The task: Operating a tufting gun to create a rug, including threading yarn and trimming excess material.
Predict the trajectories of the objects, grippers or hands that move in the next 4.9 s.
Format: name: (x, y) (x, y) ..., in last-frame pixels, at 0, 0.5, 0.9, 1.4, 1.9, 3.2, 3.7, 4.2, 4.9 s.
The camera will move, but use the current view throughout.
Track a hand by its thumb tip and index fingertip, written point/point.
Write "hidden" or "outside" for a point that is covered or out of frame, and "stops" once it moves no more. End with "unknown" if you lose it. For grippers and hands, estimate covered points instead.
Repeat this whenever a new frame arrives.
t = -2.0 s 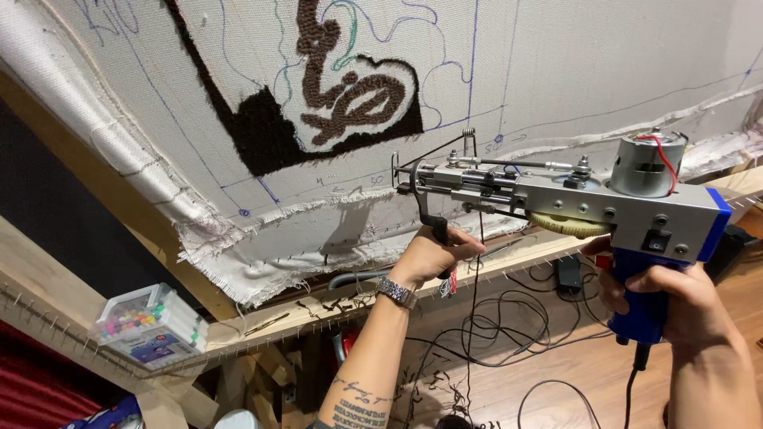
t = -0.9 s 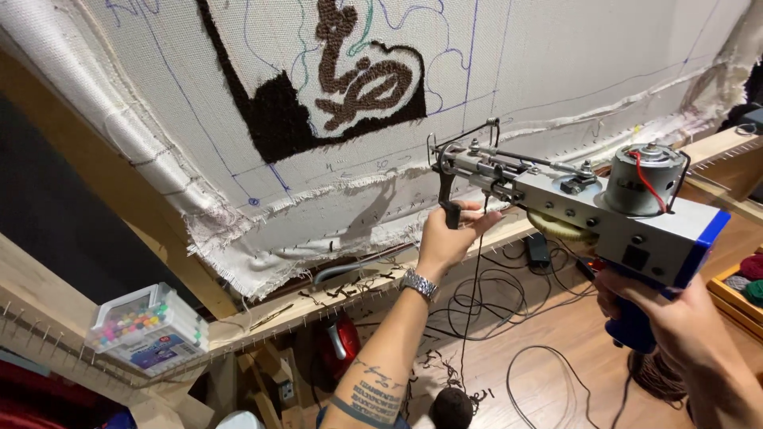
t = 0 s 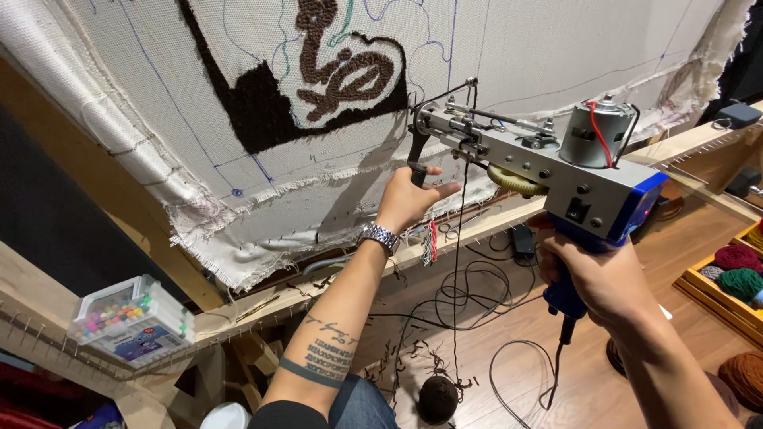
silver and blue tufting gun: (546, 170) (536, 168) (505, 166) (496, 160) (494, 156) (495, 155) (573, 184) (620, 177) (557, 177)
left hand: (460, 184)/(439, 174) (455, 184)/(436, 171) (414, 165)/(407, 184) (397, 152)/(387, 175) (395, 137)/(379, 161) (387, 121)/(370, 146) (467, 180)/(485, 178) (491, 166)/(501, 161) (464, 199)/(467, 200)
right hand: (548, 236)/(542, 227) (535, 232)/(535, 222) (494, 229)/(499, 241) (484, 227)/(486, 246) (475, 218)/(475, 245) (468, 219)/(471, 244) (562, 254)/(552, 236) (592, 244)/(590, 233) (552, 245)/(540, 226)

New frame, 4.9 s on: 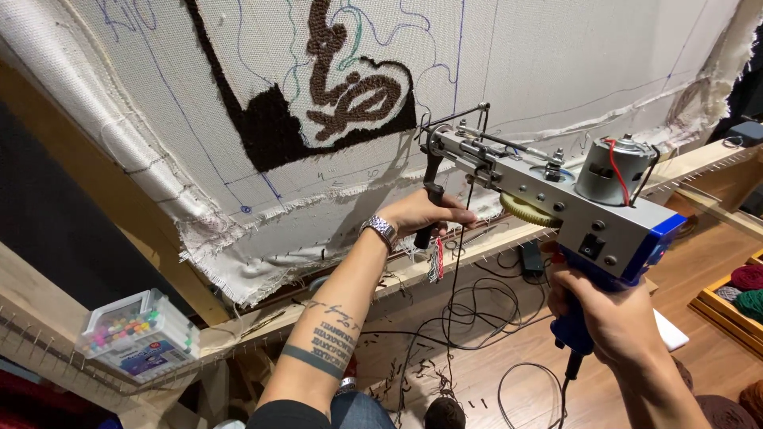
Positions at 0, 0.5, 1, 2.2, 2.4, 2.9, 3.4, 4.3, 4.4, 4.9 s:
silver and blue tufting gun: (563, 200) (550, 198) (505, 192) (506, 171) (504, 170) (505, 162) (507, 153) (512, 132) (511, 127) (517, 105)
left hand: (469, 220)/(472, 221) (466, 210)/(473, 208) (449, 182)/(443, 184) (445, 153)/(434, 162) (442, 151)/(432, 160) (439, 142)/(431, 153) (443, 131)/(434, 147) (437, 113)/(442, 131) (436, 111)/(442, 133) (430, 94)/(441, 120)
right hand: (558, 269)/(546, 249) (544, 263)/(538, 245) (503, 251)/(509, 258) (490, 232)/(483, 234) (489, 235)/(487, 240) (485, 227)/(481, 222) (487, 218)/(479, 211) (494, 191)/(492, 186) (494, 186)/(492, 181) (497, 167)/(494, 166)

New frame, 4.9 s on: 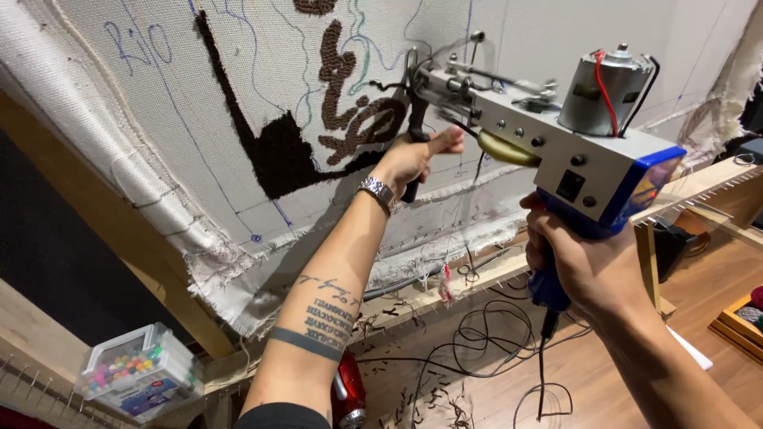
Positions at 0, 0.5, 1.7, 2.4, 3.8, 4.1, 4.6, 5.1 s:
silver and blue tufting gun: (548, 139) (556, 111) (658, 95) (642, 261) (488, 284) (500, 259) (508, 220) (570, 245)
wire yarn threader with red and white tassel: (445, 284) (445, 284) (445, 284) hidden (586, 196) (540, 193) stops
left hand: (453, 127)/(461, 151) (459, 107)/(469, 128) (502, 128)/(500, 130) (499, 251)/(511, 254) (386, 274)/(385, 276) (400, 257)/(409, 261) (413, 247)/(417, 249) (459, 257)/(470, 263)
right hand: (534, 207)/(529, 205) (544, 189)/(534, 186) (644, 202)/(623, 181) outside/(664, 308) (604, 118)/(594, 127) (567, 118)/(563, 121) (586, 158)/(554, 178) (588, 279)/(587, 271)

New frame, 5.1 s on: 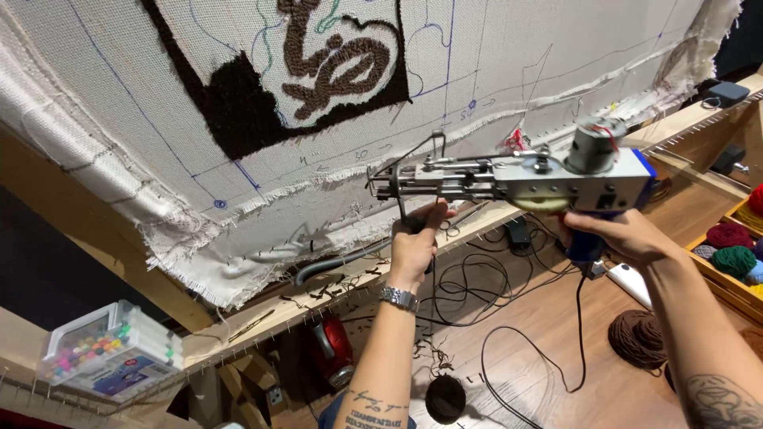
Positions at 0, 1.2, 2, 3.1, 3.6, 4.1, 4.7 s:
silver and blue tufting gun: (554, 187) (578, 170) (706, 86) (648, 111) (599, 171) (548, 271) (578, 303)
left hand: (442, 207)/(453, 213) (498, 217)/(483, 205) (433, 96)/(430, 104) (453, 85)/(444, 79) (528, 227)/(543, 207) (550, 284)/(543, 288) (598, 298)/(588, 302)
right hand: (571, 221)/(569, 214) (620, 202)/(614, 199) outside outside/(755, 165) (724, 193)/(640, 199) (736, 259)/(684, 273) (632, 285)/(627, 289)

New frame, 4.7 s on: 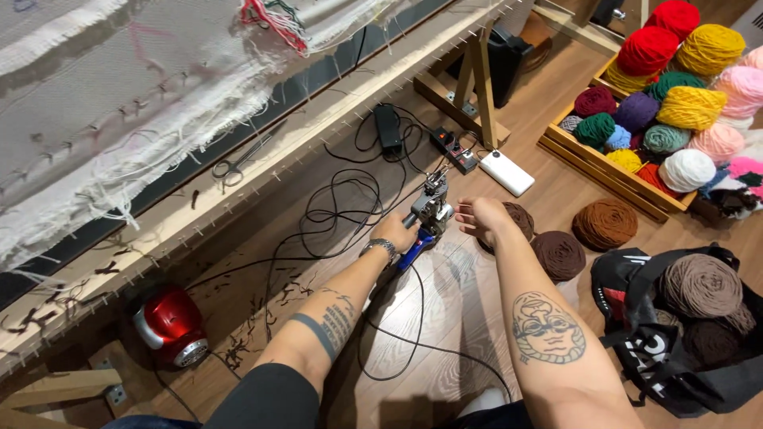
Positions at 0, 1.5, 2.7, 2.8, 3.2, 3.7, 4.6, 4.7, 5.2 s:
small metal scissors: (240, 161) hidden outside outside outside outside outside outside outside
left hand: (418, 228)/(411, 233) (229, 173)/(222, 169) unknown
right hand: (461, 200)/(459, 202) (312, 149)/(309, 145) unknown

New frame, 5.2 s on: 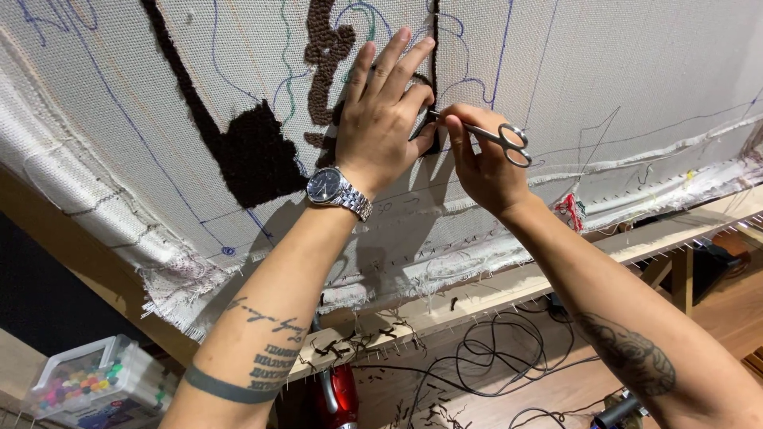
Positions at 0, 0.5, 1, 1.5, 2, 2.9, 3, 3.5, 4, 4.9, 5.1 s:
small metal scissors: (488, 135) (487, 136) (490, 136) (491, 137) (497, 138) (481, 132) (490, 127) (490, 136) (488, 129) (472, 126) (493, 129)
left hand: (443, 114)/(430, 102) (447, 113)/(426, 102) (444, 113)/(425, 102) (446, 113)/(424, 103) (437, 118)/(424, 106) (421, 114)/(425, 104) (438, 111)/(426, 105) (447, 113)/(426, 102) (443, 109)/(424, 103) (426, 116)/(423, 103) (442, 117)/(423, 104)

